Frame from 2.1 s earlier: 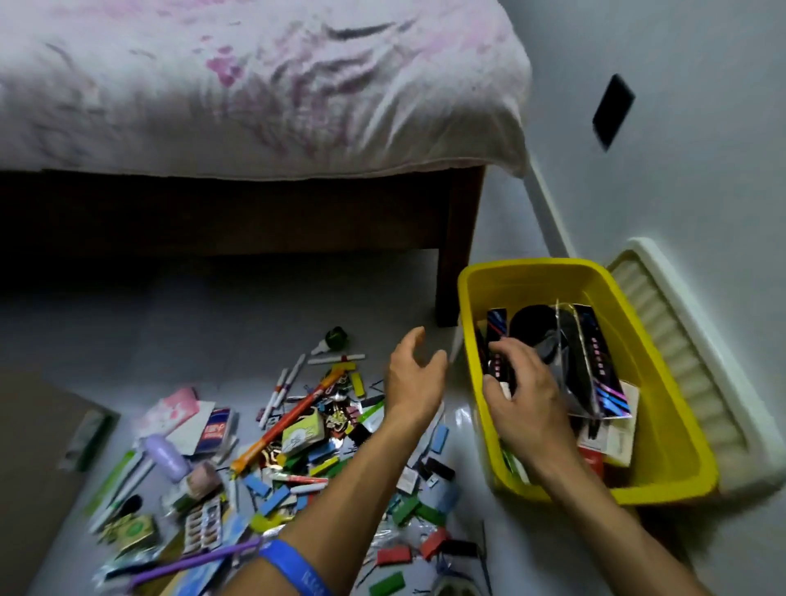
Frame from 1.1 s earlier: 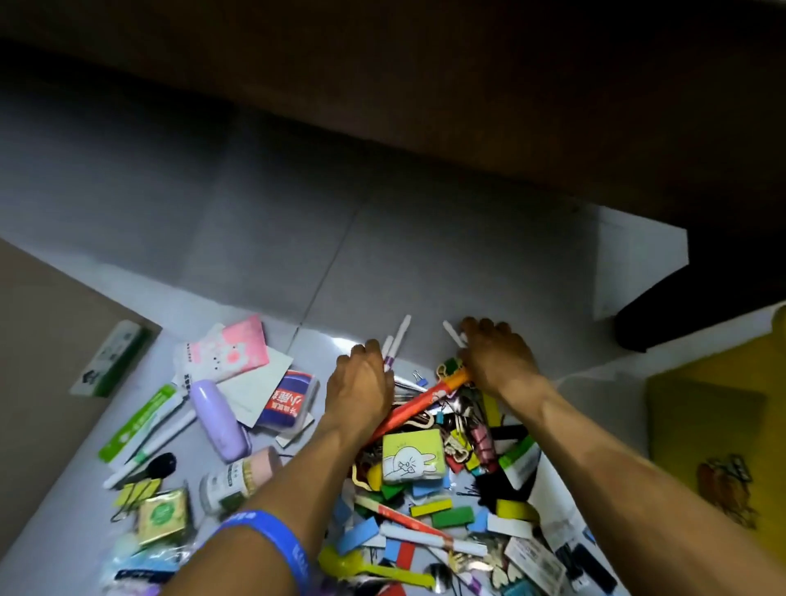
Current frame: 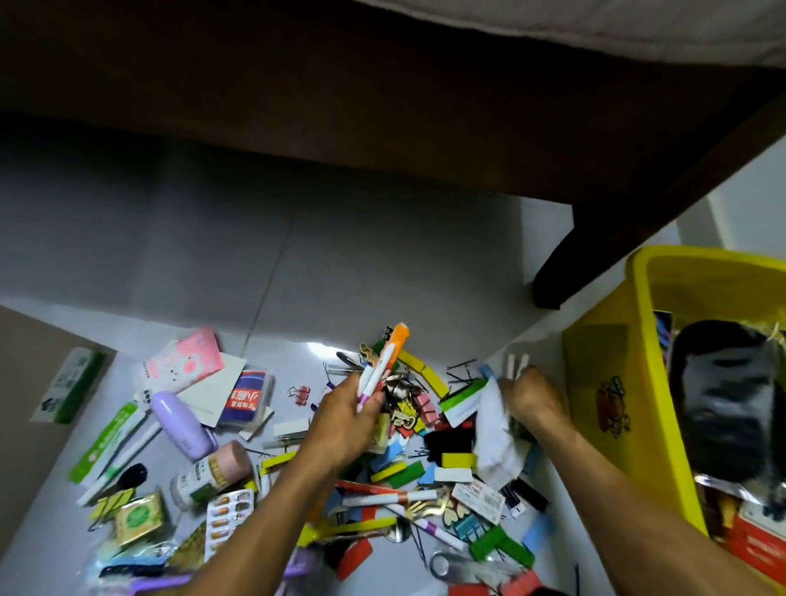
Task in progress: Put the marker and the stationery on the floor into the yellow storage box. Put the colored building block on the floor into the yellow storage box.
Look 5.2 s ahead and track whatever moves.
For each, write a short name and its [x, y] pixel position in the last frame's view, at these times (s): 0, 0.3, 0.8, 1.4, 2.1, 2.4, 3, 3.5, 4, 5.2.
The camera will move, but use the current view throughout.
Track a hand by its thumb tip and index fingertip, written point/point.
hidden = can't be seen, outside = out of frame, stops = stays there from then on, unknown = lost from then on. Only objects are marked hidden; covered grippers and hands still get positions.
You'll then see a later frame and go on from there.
long orange packet with white markers: [378, 372] [379, 395] [600, 479] [695, 428] stops
white markers with small green bottle: [517, 369] [506, 339] [753, 490] [742, 488] [732, 485] stops
white paper slip: [495, 436] [475, 408] [427, 351] stops
yellow-green tissue pack: [379, 433] [379, 433] [379, 433] [379, 433] [379, 433] [371, 441] [534, 426] [731, 552] stops
black sunglasses: [450, 442] [450, 442] [450, 442] [450, 442] [450, 442] [435, 450] [631, 433] [775, 525] stops
large handful of colored blocks: hidden hidden hidden hidden [468, 595] [468, 595] [468, 595] [468, 595] [468, 595] [388, 582]
left hand: [379, 390]/[380, 390] [384, 373]/[394, 375] [671, 448]/[688, 448] [662, 432]/[654, 418] [378, 463]/[369, 406] [379, 449]/[365, 437] [576, 443]/[579, 424] [525, 491]/[501, 447] outside [393, 593]/[407, 590]
right hand: [497, 377]/[507, 393] [494, 342]/[497, 349] [772, 441]/[768, 464] [739, 462]/[706, 434] [459, 467]/[438, 416] [436, 477]/[442, 448] [737, 445]/[749, 440] [657, 515]/[641, 482] outside/[494, 584] [479, 577]/[479, 558]

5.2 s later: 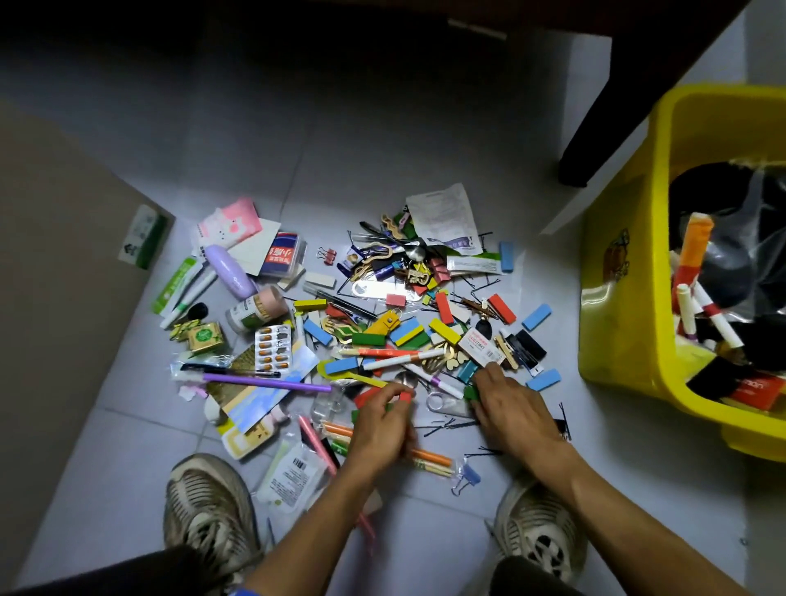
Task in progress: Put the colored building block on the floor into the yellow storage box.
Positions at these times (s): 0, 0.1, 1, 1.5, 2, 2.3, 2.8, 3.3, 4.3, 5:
large handful of colored blocks: [399, 399] [390, 422] [378, 403] [373, 415] [359, 391] [377, 395] [357, 395] [368, 360] [374, 361] [382, 359]
left hand: [400, 397]/[412, 397] [381, 399]/[393, 402] [386, 407]/[379, 408] [370, 400]/[375, 405] [367, 388]/[383, 395] [387, 404]/[389, 396] [374, 388]/[380, 392] [380, 362]/[392, 348] [393, 370]/[379, 348] [398, 343]/[395, 335]
right hand: [474, 398]/[476, 385] [469, 390]/[478, 384] [532, 369]/[546, 369] [522, 374]/[520, 356] [521, 357]/[531, 334] [515, 359]/[528, 349] [498, 381]/[517, 375] [513, 336]/[515, 331] [532, 333]/[526, 322] [505, 305]/[511, 294]

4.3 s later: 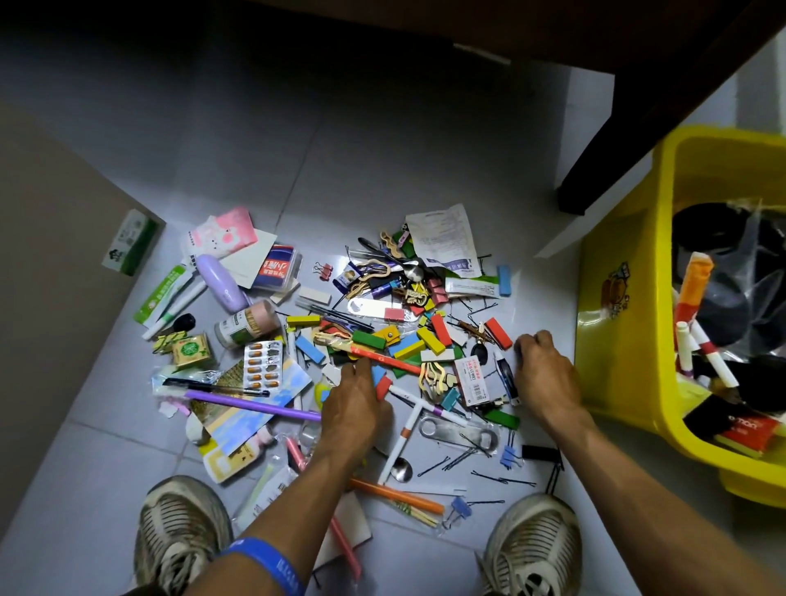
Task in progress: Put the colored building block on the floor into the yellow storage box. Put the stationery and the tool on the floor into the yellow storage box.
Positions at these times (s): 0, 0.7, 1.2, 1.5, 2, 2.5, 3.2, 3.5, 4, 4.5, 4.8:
large handful of colored blocks: [366, 381] [374, 380] [396, 344] [404, 340] [415, 345] [421, 348] [764, 362] [695, 361] stops
small handful of colored blocks: hidden hidden hidden hidden hidden hidden [435, 373] [435, 373] [435, 373] [411, 354] [412, 364]
left hand: [386, 393]/[372, 369] [395, 369]/[391, 360] [380, 346]/[379, 345] [378, 338]/[372, 344] [410, 341]/[406, 340] [417, 331]/[418, 326] outside [719, 288]/[738, 287] [414, 355]/[423, 351] [406, 360]/[404, 338] [408, 365]/[398, 339]
right hand: [528, 359]/[522, 348] [502, 331]/[508, 319] [471, 316]/[479, 314] [429, 331]/[444, 327] [429, 336]/[441, 337] [423, 324]/[414, 332] outside outside [488, 351]/[472, 350] [421, 368]/[424, 354] [453, 354]/[458, 342]

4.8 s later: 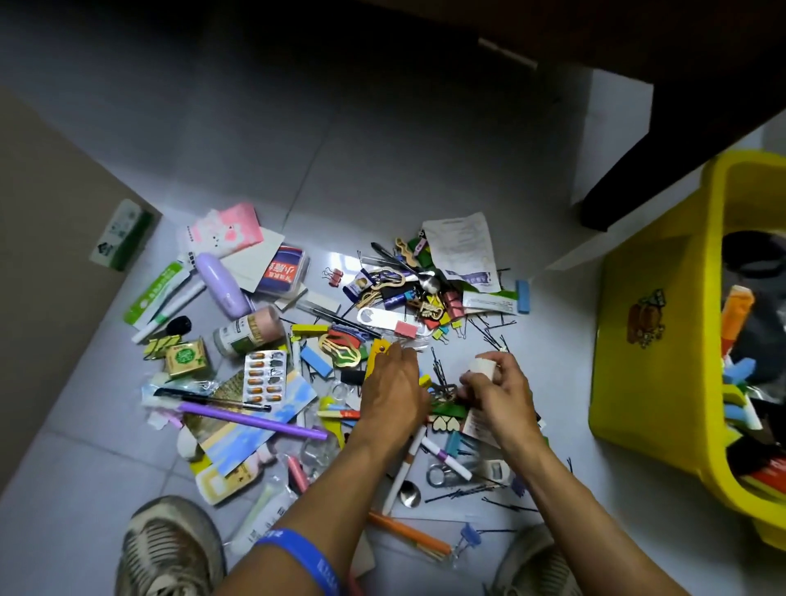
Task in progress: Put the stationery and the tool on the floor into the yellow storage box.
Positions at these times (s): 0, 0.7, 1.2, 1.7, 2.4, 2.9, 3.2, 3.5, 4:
small handful of colored blocks: [425, 383] [428, 391] [422, 391] [427, 410] [455, 436] [413, 436] [430, 441] [420, 428] [375, 389]
left hand: [420, 383]/[410, 355] [428, 397]/[428, 378] [433, 392]/[419, 383] [422, 390]/[439, 393] [492, 434]/[484, 421] [452, 430]/[434, 411] [450, 406]/[455, 419] [441, 393]/[444, 396] [396, 377]/[388, 359]
right hand: [469, 374]/[476, 363] [444, 422]/[450, 405] [464, 386]/[474, 365] [465, 389]/[448, 383] [555, 501]/[551, 480] [531, 448]/[531, 439] [478, 438]/[481, 436] [443, 420]/[434, 404] [451, 333]/[457, 301]

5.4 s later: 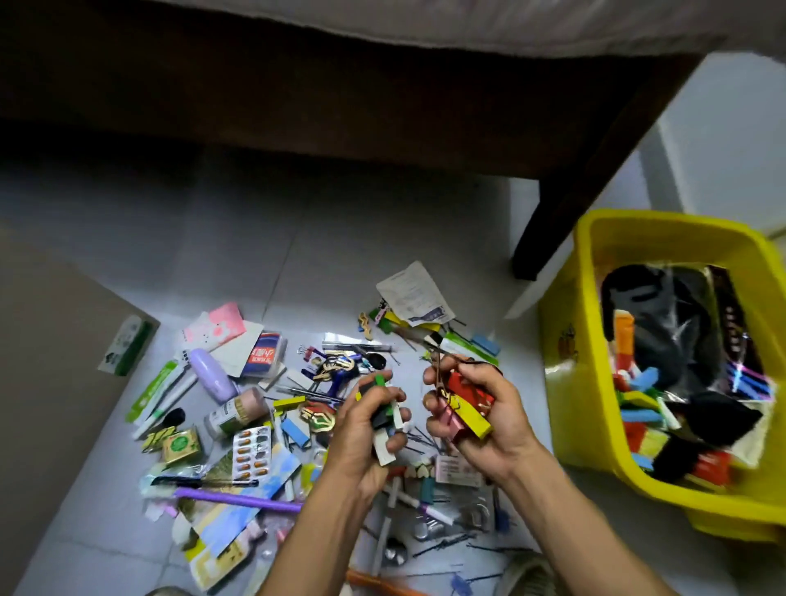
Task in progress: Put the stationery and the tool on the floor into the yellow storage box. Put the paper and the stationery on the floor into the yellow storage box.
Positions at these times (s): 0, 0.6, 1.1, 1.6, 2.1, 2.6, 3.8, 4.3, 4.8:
white paper slip: [415, 295] [415, 295] [415, 295] [415, 295] [403, 319] [425, 306] [633, 289] stops
small handful of colored blocks: [384, 420] [616, 367] [651, 379] [651, 379] [651, 379] [651, 379] hidden hidden hidden
handful of binder clips and blocks: [462, 403] [661, 392] [663, 455] stops
green and white tube packet: [467, 348] [467, 348] [467, 348] [467, 348] [461, 373] [451, 416] [632, 433] stops
left hand: [402, 394]/[395, 375] [662, 300]/[691, 321] [441, 334]/[449, 330] [405, 307]/[379, 289] [409, 357]/[405, 338] [425, 359]/[435, 338] [376, 408]/[381, 384] [336, 405]/[303, 363] [319, 373]/[303, 364]
right hand: [448, 373]/[436, 369] [766, 331]/[716, 325] [498, 350]/[486, 342] [425, 348]/[462, 301] [419, 363]/[425, 350] [437, 373]/[422, 338] [403, 398]/[397, 381] [358, 384]/[373, 337] [328, 372]/[337, 354]

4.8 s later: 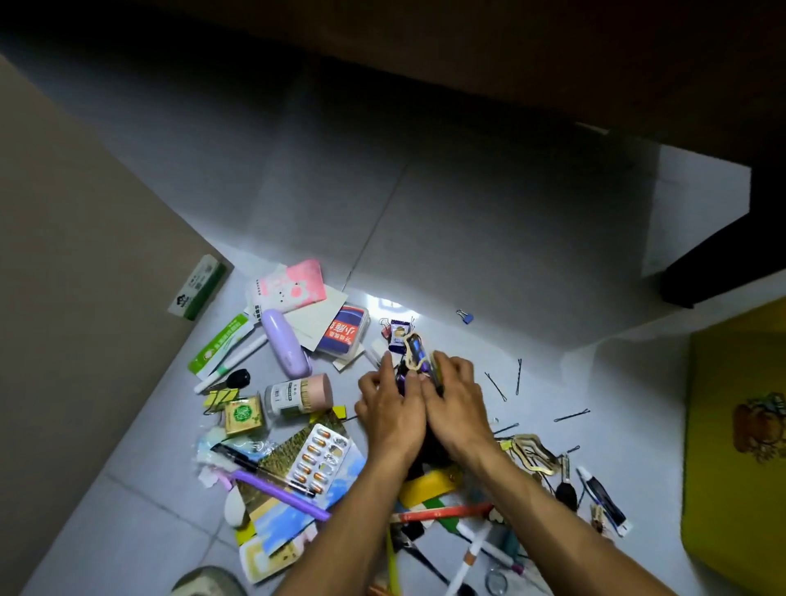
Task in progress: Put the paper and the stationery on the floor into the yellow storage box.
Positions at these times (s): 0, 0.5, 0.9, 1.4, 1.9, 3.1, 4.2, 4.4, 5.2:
handful of pens and small tools: [418, 375] [438, 404] [561, 442] outside outside hidden hidden hidden hidden
red chopstick packet: [442, 512] [442, 512] hidden hidden hidden hidden outside outside outside
small red and white staple box: hidden hidden hidden hidden hidden [474, 524] outside outside outside
left hand: [411, 372]/[390, 352] [421, 385]/[436, 380] [555, 392]/[580, 396] outside outside [472, 454]/[447, 430] outside outside outside
right hand: [421, 373]/[431, 350] [441, 387]/[428, 385] [584, 407]/[566, 398] outside outside [474, 475]/[485, 447] outside outside outside

